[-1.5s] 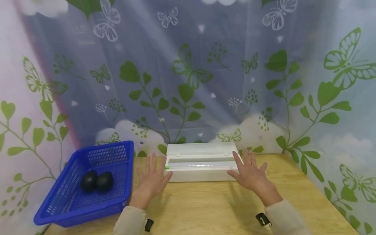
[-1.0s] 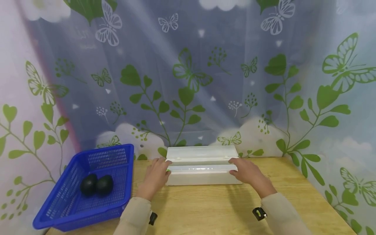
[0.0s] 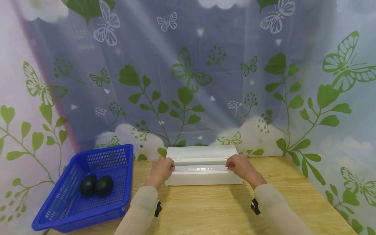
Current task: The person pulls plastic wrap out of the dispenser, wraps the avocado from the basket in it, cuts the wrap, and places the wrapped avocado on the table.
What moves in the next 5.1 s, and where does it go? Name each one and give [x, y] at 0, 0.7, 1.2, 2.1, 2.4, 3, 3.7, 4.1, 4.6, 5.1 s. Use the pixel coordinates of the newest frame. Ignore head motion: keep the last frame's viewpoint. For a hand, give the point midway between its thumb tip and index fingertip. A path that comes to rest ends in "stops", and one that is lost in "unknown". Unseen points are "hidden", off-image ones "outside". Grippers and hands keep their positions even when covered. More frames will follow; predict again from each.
left hand: [174, 167] [178, 166] [178, 166] [181, 165] [180, 165] [180, 160] [178, 158] [176, 158] [175, 157] [174, 154]
right hand: [226, 165] [228, 167] [227, 165] [227, 158] [228, 158] [213, 164] [223, 161] [229, 159] [230, 155] [232, 153]

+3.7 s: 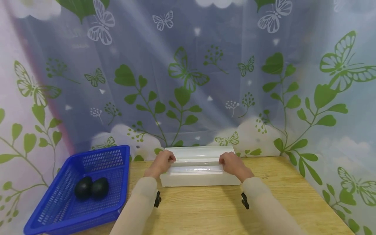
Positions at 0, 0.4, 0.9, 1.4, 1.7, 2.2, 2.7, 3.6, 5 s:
clear plastic wrap sheet: [198, 166] [200, 165] [200, 163] [201, 162] [201, 161] [201, 158] [201, 156] [200, 155] [200, 149]
left hand: [175, 159] [173, 159] [172, 158] [171, 155] [170, 154] [169, 149] [168, 145] [167, 143] [166, 135]
right hand: [220, 162] [226, 159] [228, 156] [230, 153] [230, 150] [230, 144] [231, 140] [232, 137] [234, 128]

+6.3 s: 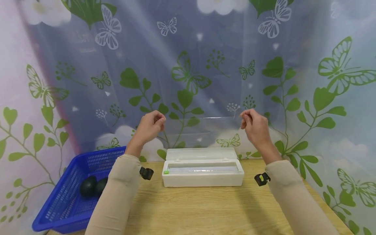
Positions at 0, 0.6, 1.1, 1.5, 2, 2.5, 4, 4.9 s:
clear plastic wrap sheet: [203, 141] [203, 139] [203, 139] [204, 144] [205, 151] [205, 160] [205, 204] [207, 205]
left hand: [167, 120] [165, 115] [162, 115] [163, 125] [166, 138] [163, 153] [169, 229] unknown
right hand: [240, 115] [243, 112] [246, 111] [248, 121] [246, 137] [246, 144] [240, 217] outside

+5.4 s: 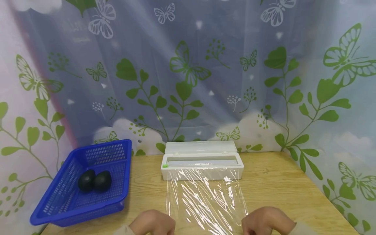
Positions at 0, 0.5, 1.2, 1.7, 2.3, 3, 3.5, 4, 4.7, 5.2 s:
dark green avocado: [102, 180] [102, 180] [102, 180] [102, 180] [102, 180] [102, 180] [107, 179] [111, 177] [115, 174] [117, 158]

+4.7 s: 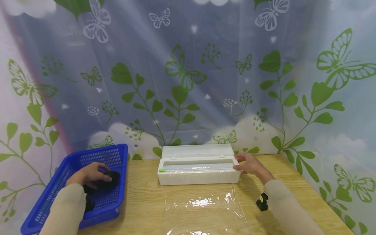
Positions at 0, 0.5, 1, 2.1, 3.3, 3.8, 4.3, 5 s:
dark green avocado: [109, 180] [111, 163] [122, 160] [161, 178] [192, 204] [199, 211] [203, 217] [204, 222]
left hand: [115, 173] [118, 157] [129, 155] [164, 172] [193, 197] [199, 204] [203, 211] [204, 214]

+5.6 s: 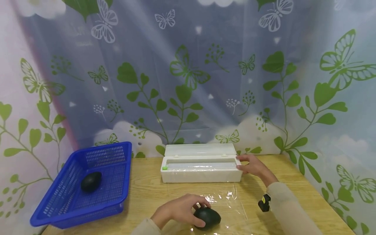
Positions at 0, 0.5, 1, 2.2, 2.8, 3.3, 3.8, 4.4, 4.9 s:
dark green avocado: [207, 218] [207, 216] [206, 216] [204, 209] stops
clear plastic wrap sheet: [212, 201] [212, 201] [212, 201] [212, 201] [208, 198] [206, 197] stops
left hand: [207, 211] [206, 209] [206, 210] outside [189, 222] [185, 208] [184, 197] [182, 195] [182, 192]
right hand: [235, 160] [234, 159] [234, 156] [232, 222] [223, 234] [228, 215] [221, 201] [225, 200] [222, 194]

